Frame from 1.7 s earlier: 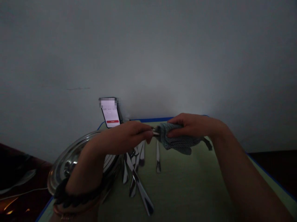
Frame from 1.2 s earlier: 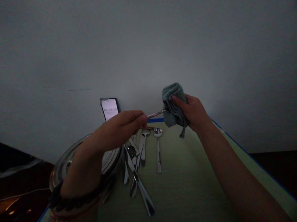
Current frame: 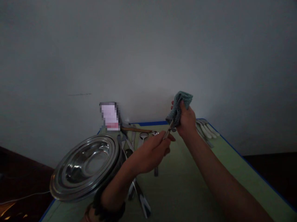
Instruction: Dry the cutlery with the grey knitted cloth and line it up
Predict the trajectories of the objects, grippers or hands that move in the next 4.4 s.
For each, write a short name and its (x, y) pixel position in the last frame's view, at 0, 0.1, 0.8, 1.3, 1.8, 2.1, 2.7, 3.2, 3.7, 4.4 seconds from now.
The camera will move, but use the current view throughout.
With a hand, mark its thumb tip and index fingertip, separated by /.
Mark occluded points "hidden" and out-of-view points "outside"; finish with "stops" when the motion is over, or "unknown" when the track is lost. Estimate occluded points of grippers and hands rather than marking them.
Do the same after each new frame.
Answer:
grey knitted cloth: (180, 107) (175, 109) (165, 131) (164, 134) (159, 133) (159, 132) (159, 132) (158, 133) (161, 134) (165, 132)
steel spoon: (170, 128) (167, 128) (164, 143) (164, 137) (159, 132) (160, 132) (159, 133) (159, 133) (161, 136) (162, 144)
left hand: (169, 137)/(173, 142) (167, 141)/(170, 147) (166, 158)/(162, 163) (165, 153)/(161, 161) (161, 147)/(159, 156) (161, 146)/(159, 154) (162, 147)/(158, 155) (161, 147)/(158, 155) (165, 154)/(161, 160) (163, 157)/(160, 162)
right hand: (182, 98)/(177, 100) (176, 102)/(172, 105) (167, 123)/(163, 129) (166, 124)/(163, 131) (158, 129)/(157, 130) (159, 128)/(158, 129) (159, 128)/(155, 131) (157, 129)/(155, 130) (164, 124)/(158, 126) (164, 124)/(164, 126)

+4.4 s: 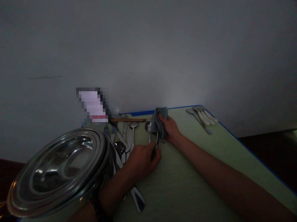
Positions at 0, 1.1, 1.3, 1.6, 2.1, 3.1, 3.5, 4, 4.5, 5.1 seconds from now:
right hand: (158, 113)/(158, 115) (163, 110)/(161, 113) (160, 113)/(160, 112) (159, 114)/(161, 111) (165, 108)/(162, 114) (168, 107)/(161, 113) (158, 115)/(158, 114) unknown

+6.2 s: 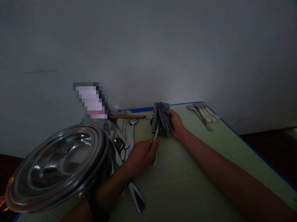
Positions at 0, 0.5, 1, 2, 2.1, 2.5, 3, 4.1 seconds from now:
steel spoon: (156, 132) (158, 136) (157, 134) (160, 137) (160, 137) (160, 139) (161, 139) (159, 138)
left hand: (158, 141)/(155, 154) (160, 144)/(157, 157) (159, 142)/(156, 156) (162, 148)/(157, 159) (162, 149)/(157, 158) (161, 149)/(157, 158) (161, 152)/(157, 159) (161, 146)/(157, 155)
right hand: (163, 110)/(159, 110) (163, 110)/(160, 111) (166, 106)/(165, 107) (162, 110)/(163, 108) (162, 110)/(163, 108) (165, 114)/(163, 107) (168, 110)/(167, 110) (160, 109)/(158, 114)

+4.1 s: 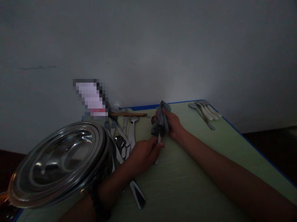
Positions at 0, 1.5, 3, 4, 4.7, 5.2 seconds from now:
grey knitted cloth: (161, 120) (190, 143) (190, 148) (192, 138) (186, 137) (184, 132)
steel spoon: (160, 136) (135, 94) (126, 111) (150, 116) (150, 109) (148, 114)
right hand: (161, 107)/(159, 112) (151, 122)/(149, 131) (153, 121)/(156, 134) (159, 122)/(165, 130) (150, 118)/(156, 130) (155, 117)/(158, 128)

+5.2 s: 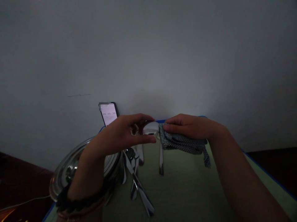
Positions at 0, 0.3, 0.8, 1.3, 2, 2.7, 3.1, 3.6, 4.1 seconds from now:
grey knitted cloth: (182, 142) (179, 140) (178, 140) (184, 137) (180, 149) (174, 136) (176, 140) (178, 145) (173, 142)
steel spoon: (157, 129) (158, 128) (160, 122) (155, 124) (156, 133) (154, 125) (154, 123) (154, 132) (154, 130)
left hand: (155, 139)/(154, 124) (158, 140)/(157, 123) (157, 130)/(159, 119) (144, 112)/(147, 130) (157, 142)/(157, 130) (161, 139)/(154, 122) (158, 134)/(156, 117) (152, 127)/(144, 142) (157, 131)/(149, 140)
right hand: (161, 131)/(163, 139) (161, 130)/(165, 137) (162, 131)/(162, 134) (165, 128)/(169, 131) (157, 136)/(159, 140) (157, 117)/(162, 130) (158, 129)/(158, 133) (160, 131)/(161, 137) (155, 131)/(155, 132)

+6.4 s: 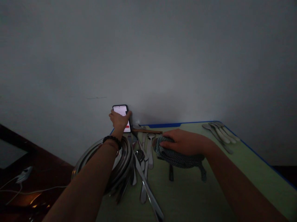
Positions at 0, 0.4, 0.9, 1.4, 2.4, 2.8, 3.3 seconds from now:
grey knitted cloth: (179, 158) (179, 158) (181, 158) (195, 144) (197, 148) (198, 148) (200, 145)
steel spoon: (156, 144) (156, 144) (157, 144) (172, 130) (173, 134) (172, 134) (176, 131)
wooden chopsticks: (148, 131) (148, 131) (148, 131) (148, 131) (148, 131) (155, 134) (161, 137)
steel spoon: (151, 151) (151, 151) (151, 151) (151, 151) (157, 161) (159, 163) (159, 168)
steel spoon: hidden hidden hidden hidden (149, 128) (157, 130) (160, 132)
left hand: (123, 111)/(117, 109) (123, 111)/(118, 109) (130, 114)/(109, 107) (161, 134)/(164, 130) (168, 140)/(160, 131) (163, 138)/(153, 129) (169, 144)/(162, 136)
right hand: (160, 144)/(163, 146) (160, 144)/(162, 145) (161, 144)/(163, 145) (177, 131)/(178, 132) (177, 135)/(177, 134) (177, 136)/(177, 135) (179, 132)/(181, 134)

